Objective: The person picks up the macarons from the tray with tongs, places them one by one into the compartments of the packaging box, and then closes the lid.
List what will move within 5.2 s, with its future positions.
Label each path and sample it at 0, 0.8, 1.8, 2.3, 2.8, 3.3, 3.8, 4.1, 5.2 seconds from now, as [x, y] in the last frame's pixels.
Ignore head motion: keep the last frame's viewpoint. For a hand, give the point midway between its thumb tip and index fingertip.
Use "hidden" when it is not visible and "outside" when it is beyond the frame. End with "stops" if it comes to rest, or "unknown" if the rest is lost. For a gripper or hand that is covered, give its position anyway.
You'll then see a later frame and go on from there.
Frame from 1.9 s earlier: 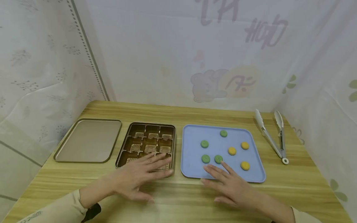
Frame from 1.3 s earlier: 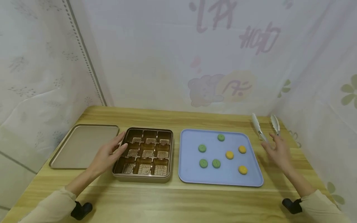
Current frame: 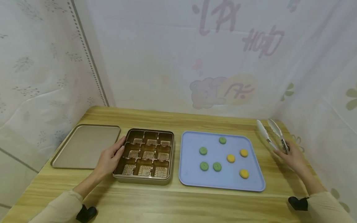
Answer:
white-tipped metal tongs: [276, 140] [276, 173] [274, 180] [268, 175] [226, 159] [186, 160] [180, 162] [180, 162] [252, 163]
yellow macaron: [244, 173] [244, 173] [244, 173] [238, 169] [199, 157] [163, 165] [159, 167] [162, 171] [162, 171]
right hand: [275, 150] [283, 176] [281, 184] [275, 179] [232, 161] [195, 159] [189, 159] [188, 159] [257, 168]

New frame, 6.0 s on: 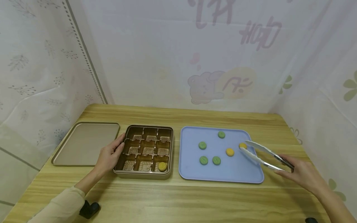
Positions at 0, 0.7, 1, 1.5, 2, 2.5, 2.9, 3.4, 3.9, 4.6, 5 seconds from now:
white-tipped metal tongs: [267, 158] [266, 157] [265, 157] [266, 158] [273, 163] [272, 163] [270, 164] [270, 165] [270, 165] [278, 171] [279, 173]
yellow macaron: [243, 146] [243, 146] [243, 146] [245, 149] [247, 152] [247, 153] [246, 154] [246, 155] [247, 154] [251, 162] [252, 163]
right hand: [274, 165] [273, 163] [272, 163] [272, 164] [281, 170] [280, 170] [277, 171] [278, 172] [277, 171] [287, 178] [289, 178]

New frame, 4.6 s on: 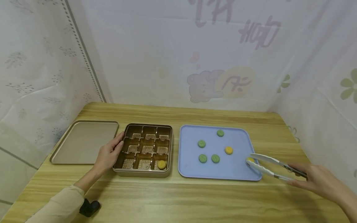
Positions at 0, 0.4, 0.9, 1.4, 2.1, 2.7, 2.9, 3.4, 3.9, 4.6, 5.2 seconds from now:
white-tipped metal tongs: [277, 169] [277, 170] [275, 167] [275, 167] [276, 167] [277, 167] [277, 167] [272, 162] [256, 151] [190, 148] [167, 155]
yellow macaron: [250, 160] [250, 161] [250, 161] [250, 161] [250, 162] [250, 162] [250, 162] [245, 157] [230, 147] [165, 148] [145, 160]
right hand: [286, 175] [287, 176] [284, 173] [284, 172] [285, 171] [286, 171] [285, 171] [281, 167] [264, 156] [196, 149] [172, 157]

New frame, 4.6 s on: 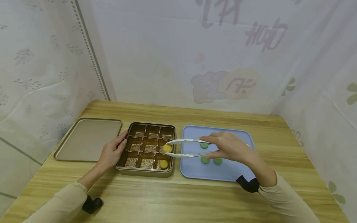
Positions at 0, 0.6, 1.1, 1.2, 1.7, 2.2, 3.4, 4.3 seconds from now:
white-tipped metal tongs: [193, 148] [170, 154] [176, 155] [181, 154] [228, 149] [255, 160] [256, 163] [254, 161]
yellow macaron: [167, 148] [147, 160] [146, 163] stops
right hand: [199, 150] [175, 157] [181, 156] [187, 156] [232, 156] [261, 166] [261, 168] [260, 165]

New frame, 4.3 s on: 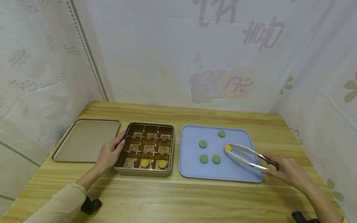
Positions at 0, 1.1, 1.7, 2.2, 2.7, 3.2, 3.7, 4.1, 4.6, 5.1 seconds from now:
white-tipped metal tongs: [253, 159] [194, 151] [158, 156] [151, 157] [167, 154] [224, 159] [242, 166] stops
yellow macaron: [228, 148] [167, 146] [131, 157] [129, 164] stops
right hand: [258, 164] [200, 155] [164, 158] [155, 159] [172, 158] [226, 163] [248, 173] stops

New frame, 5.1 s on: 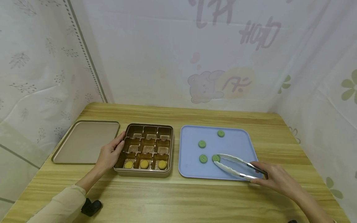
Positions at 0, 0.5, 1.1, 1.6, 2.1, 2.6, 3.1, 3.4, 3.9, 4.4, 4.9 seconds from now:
white-tipped metal tongs: [241, 168] [241, 167] [233, 158] [203, 148] [187, 146] [186, 146] [186, 146] [187, 148] [205, 153] [229, 163] [228, 166]
green macaron: [216, 159] [216, 158] [207, 148] [177, 142] [162, 144] [161, 144] [164, 150] stops
right hand: [247, 174] [247, 174] [237, 165] [209, 154] [192, 150] [190, 149] [190, 149] [191, 151] [209, 158] [232, 169] [233, 172]

